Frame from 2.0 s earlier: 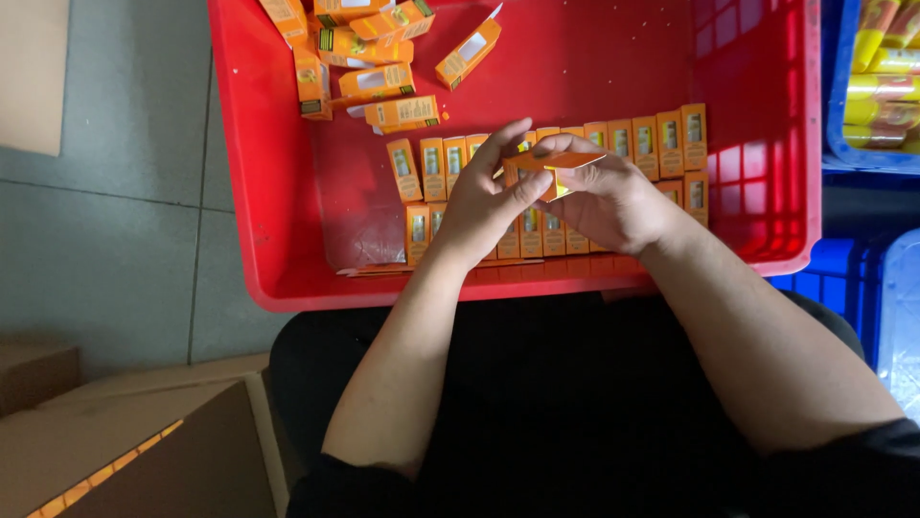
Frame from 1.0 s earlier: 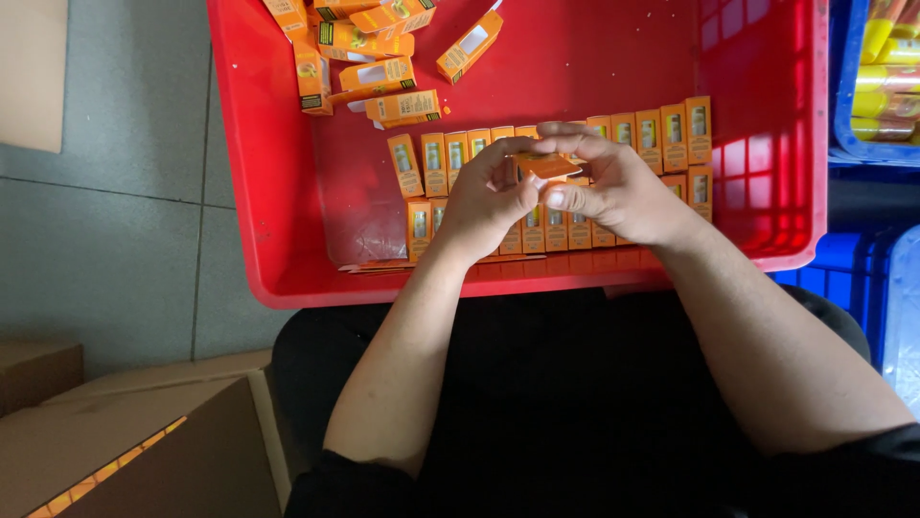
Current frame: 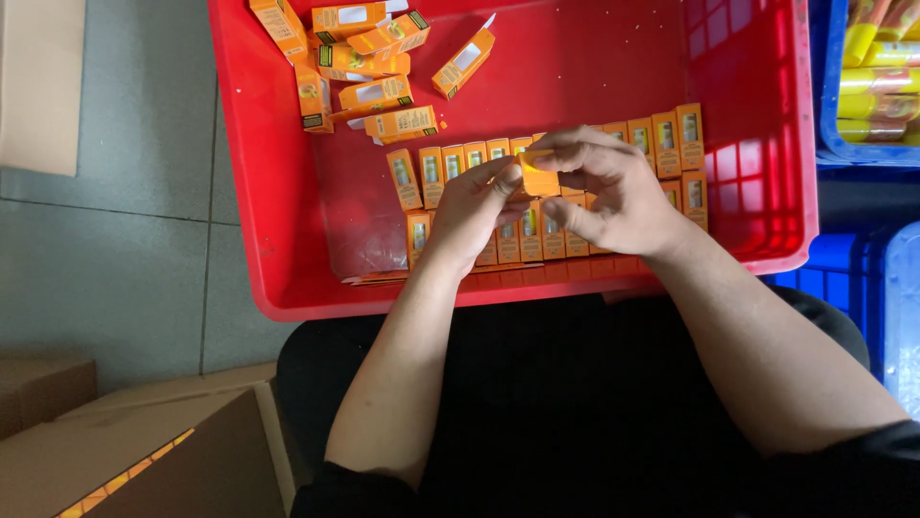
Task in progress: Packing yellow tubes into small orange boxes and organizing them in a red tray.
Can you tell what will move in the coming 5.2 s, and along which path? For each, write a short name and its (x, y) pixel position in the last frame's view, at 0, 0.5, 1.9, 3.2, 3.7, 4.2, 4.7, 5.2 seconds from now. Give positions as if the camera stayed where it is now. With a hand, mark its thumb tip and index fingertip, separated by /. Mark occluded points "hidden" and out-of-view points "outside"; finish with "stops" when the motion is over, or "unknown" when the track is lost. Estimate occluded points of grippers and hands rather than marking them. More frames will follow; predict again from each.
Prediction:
small orange window box: (536, 176) (539, 174) (349, 180) (385, 168) stops
left hand: (519, 163)/(515, 162) (553, 204)/(524, 172) (362, 193)/(343, 205) (396, 203)/(355, 160) (421, 167)/(410, 117) (479, 206)/(454, 151) (588, 243)/(554, 234) (742, 298)/(759, 264)
right hand: (538, 206)/(534, 167) (555, 174)/(556, 171) (533, 189)/(514, 171) (535, 192)/(524, 177) (533, 190)/(522, 179) (611, 213)/(606, 182) (632, 270)/(642, 236) (879, 349)/(893, 329)

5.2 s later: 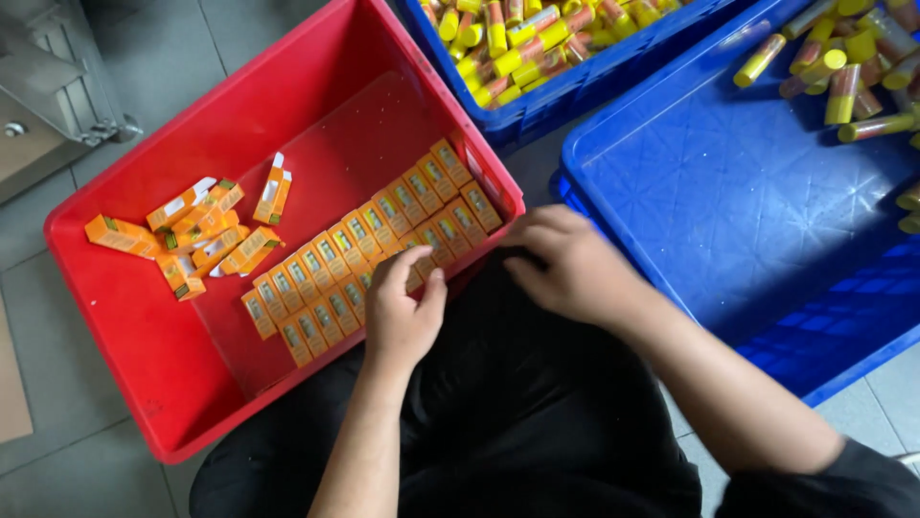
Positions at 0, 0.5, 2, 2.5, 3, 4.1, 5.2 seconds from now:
small orange window box: (273, 194) (273, 194) (236, 237) (259, 259) (359, 284) (307, 244) (600, 122)
small orange window box: (250, 252) (250, 252) hidden (236, 252) (333, 250) (326, 227) (643, 103)
left hand: (436, 276)/(431, 247) (647, 175)/(650, 149) (226, 267)/(209, 255) (245, 287)/(223, 272) (310, 317)/(281, 287) (275, 281)/(264, 254) (609, 136)/(602, 103)
right hand: (512, 262)/(505, 244) (740, 144)/(738, 140) (392, 300)/(390, 287) (393, 300)/(404, 291) (293, 204)/(302, 204) (295, 262)/(275, 235) (779, 98)/(789, 80)

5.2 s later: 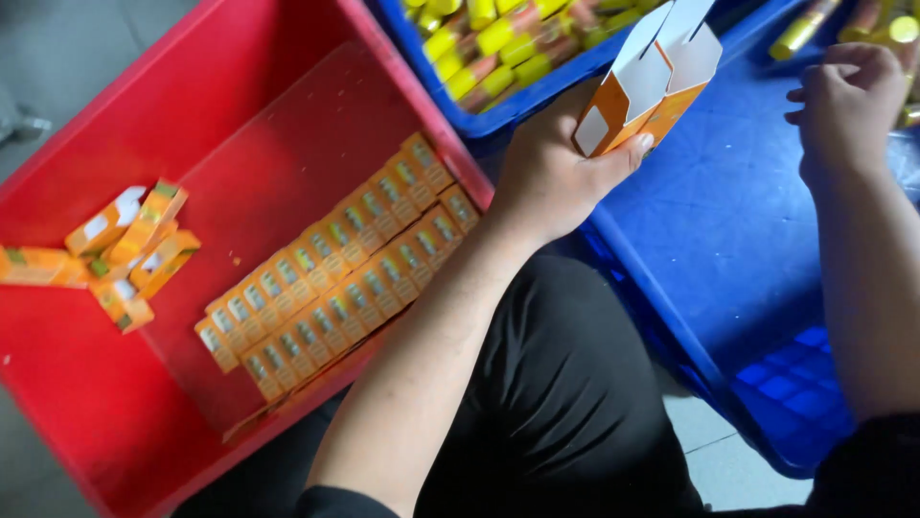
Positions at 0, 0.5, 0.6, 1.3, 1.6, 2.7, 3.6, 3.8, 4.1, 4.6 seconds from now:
small orange window box: (618, 104) (509, 136) (458, 158) (154, 376) (173, 362) (208, 350) (162, 367) (168, 368) (166, 371) (178, 366)
small orange window box: (676, 89) (564, 113) (518, 133) (174, 330) (185, 320) (225, 310) (204, 341) (211, 350) stops
yellow tube: (802, 29) (813, 29) (821, 32) (218, 211) (202, 281) (238, 292) hidden hidden hidden hidden
left hand: (640, 144)/(634, 102) (554, 163)/(538, 128) (510, 190)/(486, 158) (198, 374)/(149, 360) (203, 361)/(157, 345) (230, 346)/(187, 324) (204, 369)/(205, 341) (209, 372)/(210, 349) (209, 376)/(208, 356) (231, 366)/(217, 354)
right hand: (822, 70)/(837, 49) (822, 9)/(830, 19) (823, 17)/(808, 11) (196, 216)/(215, 187) (155, 265)/(205, 258) (202, 278)/(244, 276) (210, 345)/(202, 321) (222, 378)/(201, 333) (237, 384)/(209, 346) (209, 354)/(177, 346)

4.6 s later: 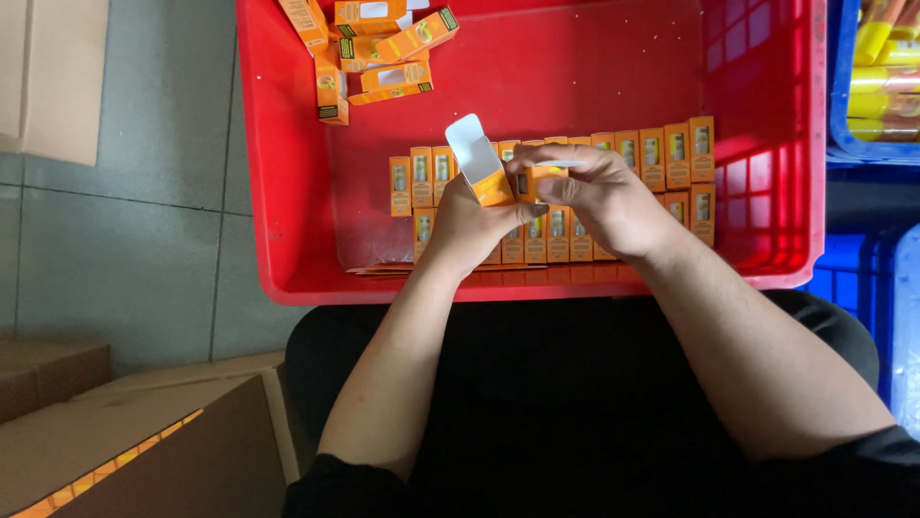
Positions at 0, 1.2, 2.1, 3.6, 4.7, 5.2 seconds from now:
small orange window box: (486, 177) (492, 176) (512, 176) (277, 144) (282, 138) (285, 137)
small orange window box: (539, 183) (548, 164) (596, 182) hidden hidden (430, 241)
left hand: (547, 210)/(520, 190) (536, 197)/(522, 176) (538, 198)/(530, 177) (294, 143)/(275, 132) (293, 139)/(280, 126) (299, 140)/(290, 128)
right hand: (542, 185)/(520, 158) (572, 167)/(573, 160) (602, 151)/(585, 128) (383, 243)/(377, 217) (399, 252)/(387, 220) (412, 238)/(397, 204)

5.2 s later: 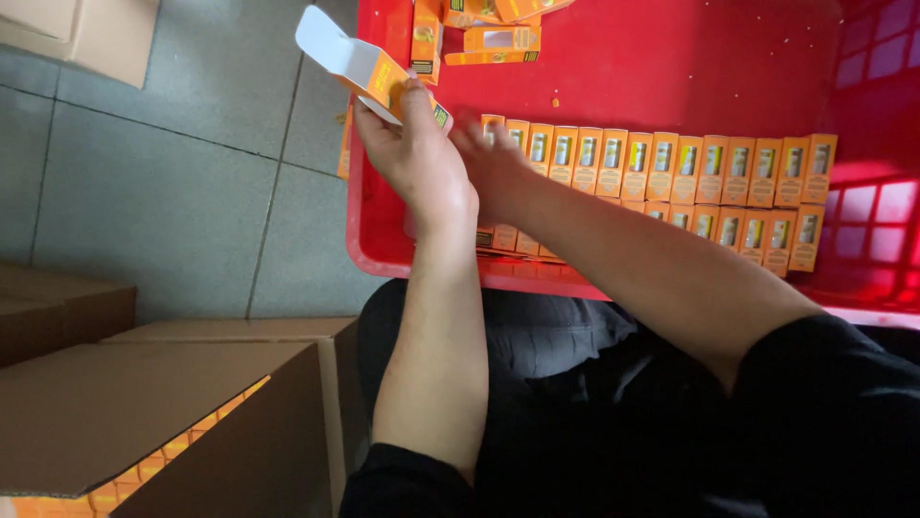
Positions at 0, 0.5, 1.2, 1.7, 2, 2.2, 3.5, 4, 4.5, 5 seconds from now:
small orange window box: (391, 86) (393, 89) (473, 101) (859, 260) outside outside (789, 267) (767, 265) (752, 272) (748, 279)
yellow tube: hidden hidden hidden hidden hidden hidden outside outside (884, 285) (866, 292)
left hand: (411, 93)/(395, 75) (411, 91)/(390, 70) (500, 108)/(483, 75) (864, 287)/(870, 226) outside outside (790, 302)/(802, 244) (779, 290)/(784, 230) (761, 307)/(778, 248) (760, 313)/(776, 254)
right hand: (478, 217)/(465, 175) (476, 207)/(480, 145) (716, 493)/(711, 495) outside outside unknown

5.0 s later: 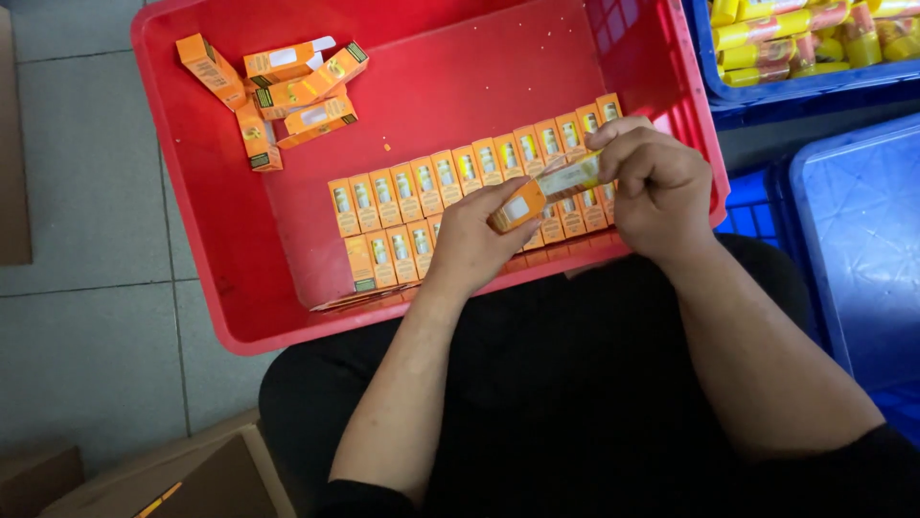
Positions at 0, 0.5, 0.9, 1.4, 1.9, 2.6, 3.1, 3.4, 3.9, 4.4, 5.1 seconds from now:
small orange window box: (519, 206) (521, 205) (533, 210) (532, 195) (527, 206) (536, 208) (537, 201) (529, 211) (514, 201) (508, 211) (482, 214)
yellow tube: (572, 176) (548, 190) hidden hidden hidden hidden hidden hidden hidden hidden hidden
left hand: (540, 227)/(528, 178) (534, 227)/(524, 178) (545, 229)/(537, 175) (541, 219)/(525, 157) (537, 227)/(523, 178) (544, 235)/(533, 181) (549, 226)/(521, 167) (562, 237)/(533, 175) (531, 227)/(508, 184) (530, 240)/(507, 198) (492, 212)/(475, 206)
right hand: (615, 149)/(637, 204) (619, 145)/(632, 159) (558, 206)/(519, 182) (548, 197)/(518, 164) (546, 214)/(516, 180) (549, 218)/(530, 190) (548, 212)/(529, 180) (547, 193)/(520, 161) (530, 223)/(517, 192) (529, 213)/(523, 203) (522, 217)/(496, 182)

